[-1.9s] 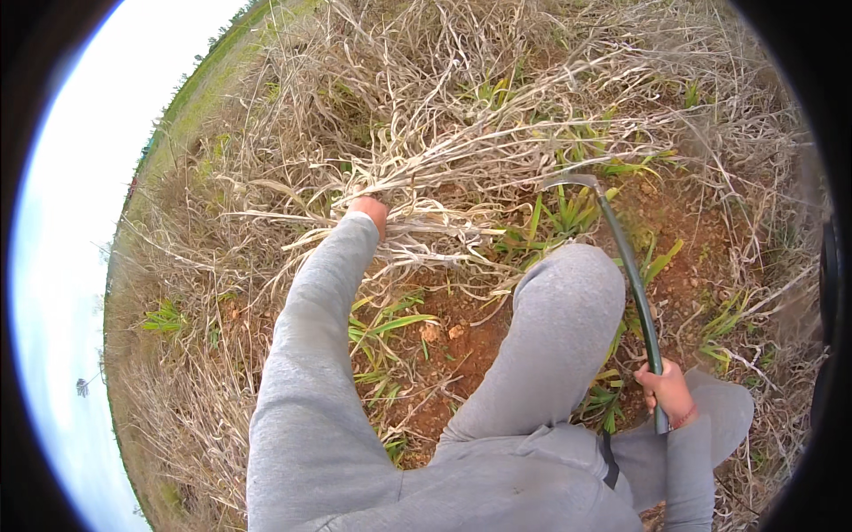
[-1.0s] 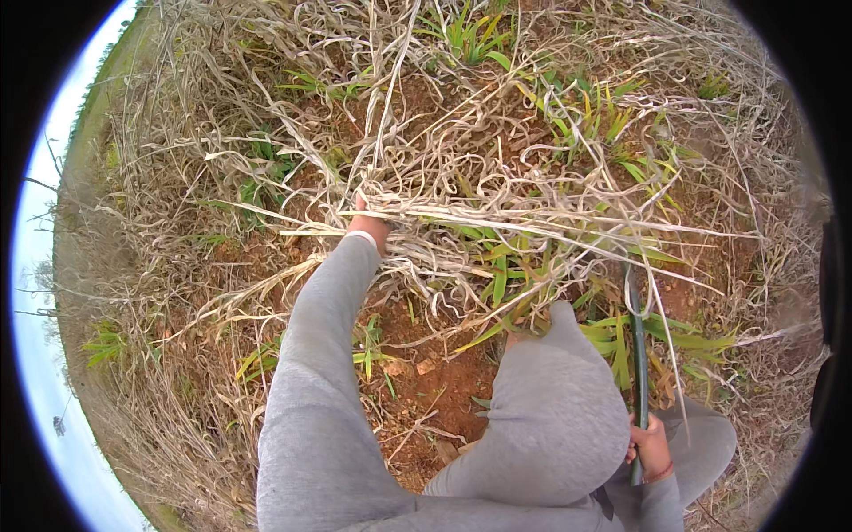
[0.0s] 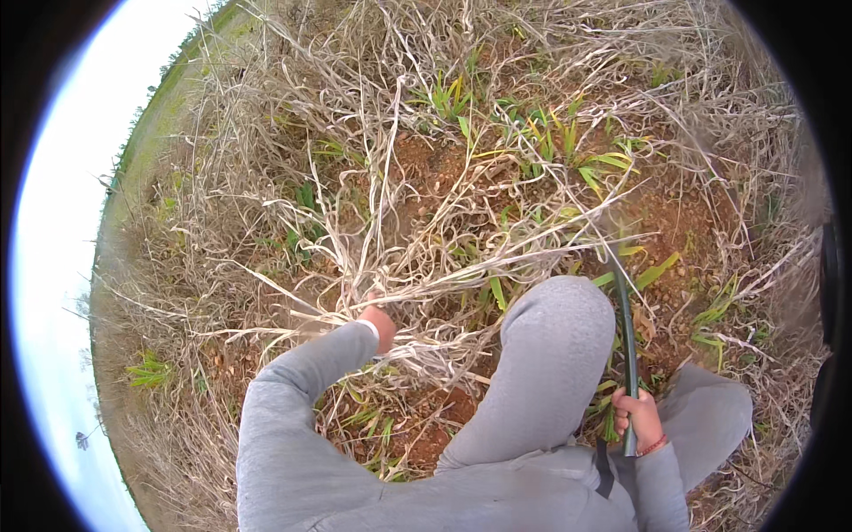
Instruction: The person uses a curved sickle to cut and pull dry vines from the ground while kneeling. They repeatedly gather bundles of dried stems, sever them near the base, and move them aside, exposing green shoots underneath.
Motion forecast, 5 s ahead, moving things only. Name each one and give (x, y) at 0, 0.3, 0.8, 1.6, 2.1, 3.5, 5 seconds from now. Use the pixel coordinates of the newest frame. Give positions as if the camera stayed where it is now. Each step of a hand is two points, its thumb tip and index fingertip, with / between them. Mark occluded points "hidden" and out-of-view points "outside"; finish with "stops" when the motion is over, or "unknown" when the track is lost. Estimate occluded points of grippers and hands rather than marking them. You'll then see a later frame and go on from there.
sickle with long green handle: (627, 319) (652, 330) (660, 352) (697, 364) (740, 388) (722, 519) (672, 470)
loose bundle of long dry stems: (406, 303) (327, 394) hidden hidden hidden hidden hidden
left hand: (383, 342)/(377, 337) (293, 463)/(294, 449) outside (437, 439)/(443, 427) (581, 312)/(595, 294) (733, 356)/(738, 349) (723, 358)/(729, 353)
right hand: (617, 400)/(618, 399) (630, 415)/(632, 409) (637, 439)/(636, 431) (655, 413)/(655, 416) (686, 448)/(685, 447) outside (649, 489)/(644, 486)

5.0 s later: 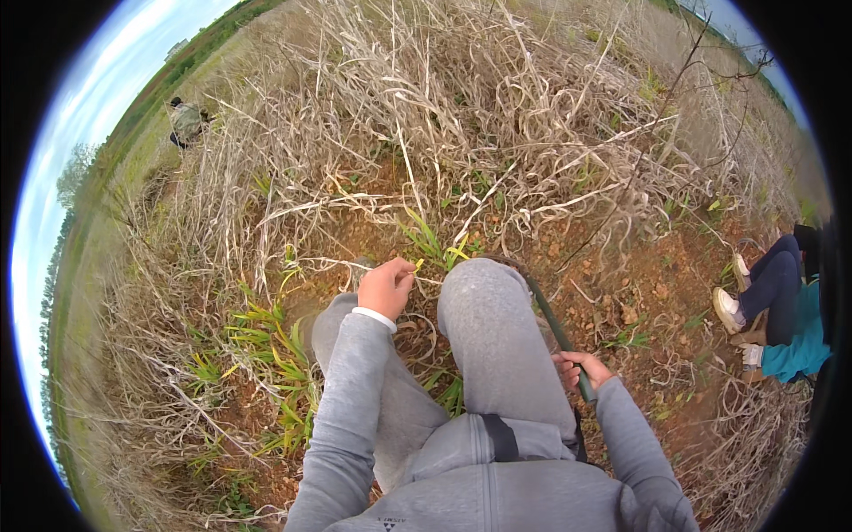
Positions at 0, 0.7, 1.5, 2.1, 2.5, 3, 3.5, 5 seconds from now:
sickle with long green handle: (552, 323) (541, 261) (477, 225) (483, 218) (472, 225) (473, 267) (469, 261) (506, 292)
thick bundle of curly dry stalks: hidden hidden hidden hidden (405, 175) (405, 175) (389, 189) (385, 208)
left hand: (409, 277)/(408, 268) (417, 281)/(418, 272) (410, 280)/(411, 270) (406, 278)/(406, 272) (406, 280)/(404, 273) (440, 233)/(461, 211) (405, 232)/(412, 201) (398, 238)/(394, 241)
right hand: (562, 353)/(558, 359) (543, 318)/(551, 321) (462, 255)/(471, 257) (481, 256)/(488, 257) (480, 274)/(487, 276) (504, 320)/(506, 318) (514, 318)/(513, 313) (542, 351)/(548, 354)

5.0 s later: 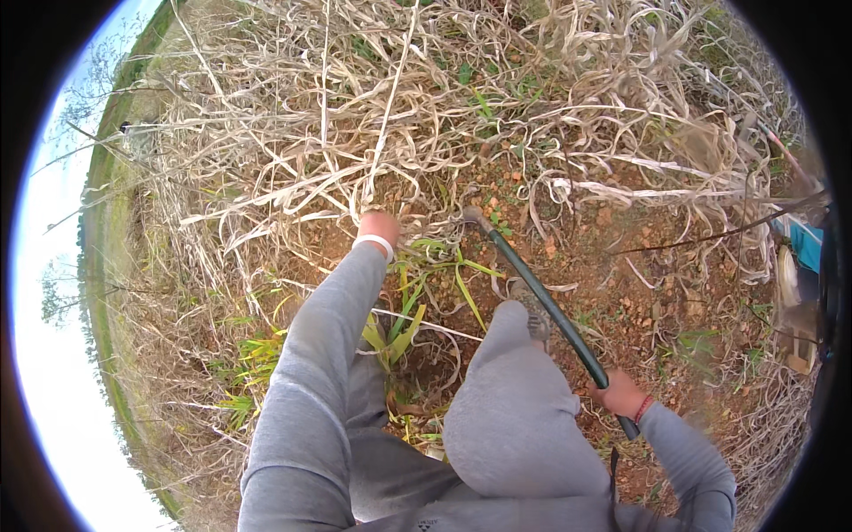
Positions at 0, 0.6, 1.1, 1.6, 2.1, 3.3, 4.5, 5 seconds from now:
sickle with long green handle: (543, 299) (573, 359) (590, 371) (642, 418) (695, 410) (606, 261) (603, 268) (604, 275)
thick bundle of curly dry stalks: (357, 193) (357, 248) (335, 223) (377, 190) (440, 199) (497, 143) (459, 113) (462, 114)
left hand: (385, 231)/(382, 234) (396, 282)/(395, 283) (376, 285)/(374, 276) (431, 259)/(443, 242) (503, 274)/(504, 263) (566, 220)/(568, 212) (511, 166)/(522, 128) (517, 158)/(534, 125)
right hand: (587, 390)/(594, 392) (609, 452)/(615, 452) (599, 458)/(604, 455) (625, 499)/(625, 496) (660, 453)/(660, 459) (592, 346)/(597, 340) (600, 394)/(602, 391) (597, 398)/(600, 394)

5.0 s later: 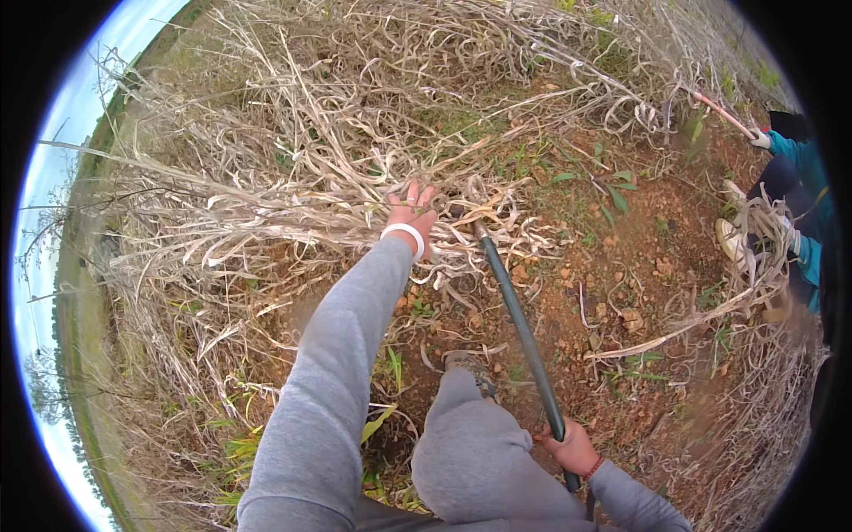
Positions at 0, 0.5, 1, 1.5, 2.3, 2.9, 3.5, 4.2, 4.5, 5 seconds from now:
sickle with long green handle: (522, 330) (523, 318) (552, 297) (591, 283) (546, 273) (568, 331) (596, 389) (605, 418) (589, 346) (501, 294)
thick bundle of curly dry stalks: (366, 219) (364, 215) (361, 217) (368, 219) (371, 214) (364, 263) (369, 297) (368, 321) (336, 313) (322, 293)
left hand: (418, 249)/(430, 213) (418, 248)/(422, 209) (418, 242)/(425, 209) (424, 246)/(425, 204) (419, 242)/(423, 217) (411, 290)/(416, 262) (411, 305)/(417, 291) (415, 327)/(418, 317) (378, 317)/(381, 300) (359, 307)/(369, 257)
right hand: (543, 439)/(546, 434) (546, 433)/(549, 428) (551, 417)/(556, 411) (571, 398)/(576, 393) (553, 335)/(557, 338) (577, 428)/(580, 431) (592, 506)/(596, 506) outside/(600, 529) (597, 463)/(603, 462) (536, 370)/(545, 368)

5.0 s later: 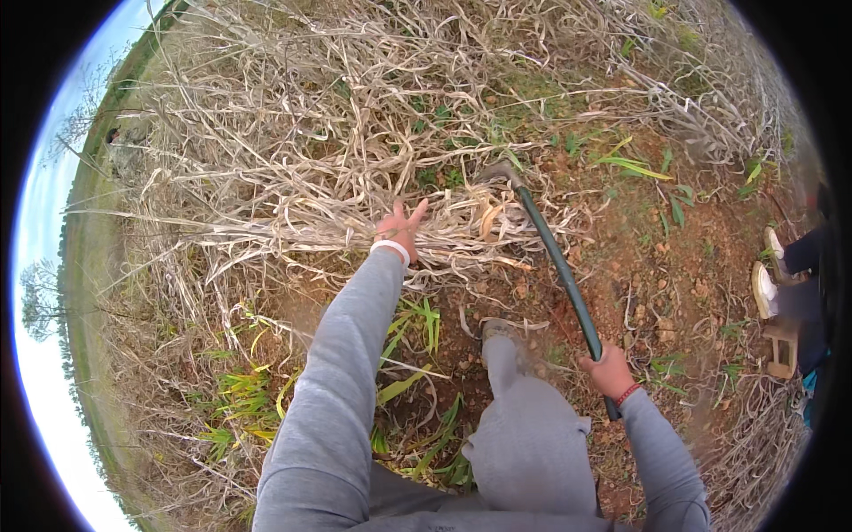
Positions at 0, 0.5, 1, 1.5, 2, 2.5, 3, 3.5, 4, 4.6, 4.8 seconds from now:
sickle with long green handle: (560, 270) (587, 317) (586, 309) (586, 295) (594, 341) (601, 363) (623, 439) (678, 413) (653, 437) (680, 435) (683, 444)
thick bundle of curly dry stalks: (366, 229) (367, 229) (372, 264) (380, 288) (379, 298) (370, 290) (369, 272) (363, 279) (339, 297) (338, 312) (337, 315)
left hand: (403, 252)/(425, 201) (407, 244)/(410, 233) (423, 287)/(426, 278) (435, 311)/(436, 302) (435, 326)/(437, 313) (425, 325)/(423, 310) (423, 314)/(428, 297) (398, 304)/(401, 276) (383, 321)/(373, 293) (376, 312)/(377, 314) (389, 325)/(373, 315)
right hand: (579, 356)/(586, 356) (600, 424)/(608, 428) (587, 407)/(596, 409) (589, 401)/(597, 402) (618, 445)/(626, 434) (609, 448)/(616, 448) outside (633, 488)/(636, 491) (619, 491)/(622, 497) (638, 499)/(640, 500) (645, 507)/(646, 508)

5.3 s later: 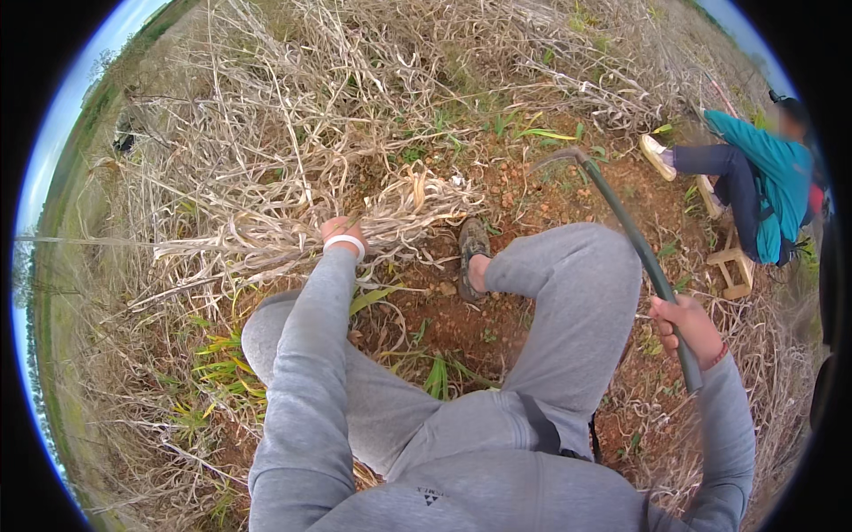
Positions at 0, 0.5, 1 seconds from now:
sickle with long green handle: (639, 249) (577, 270) (565, 268)
right hand: (654, 300)/(656, 315) (606, 319)/(606, 334) (583, 327)/(591, 337)

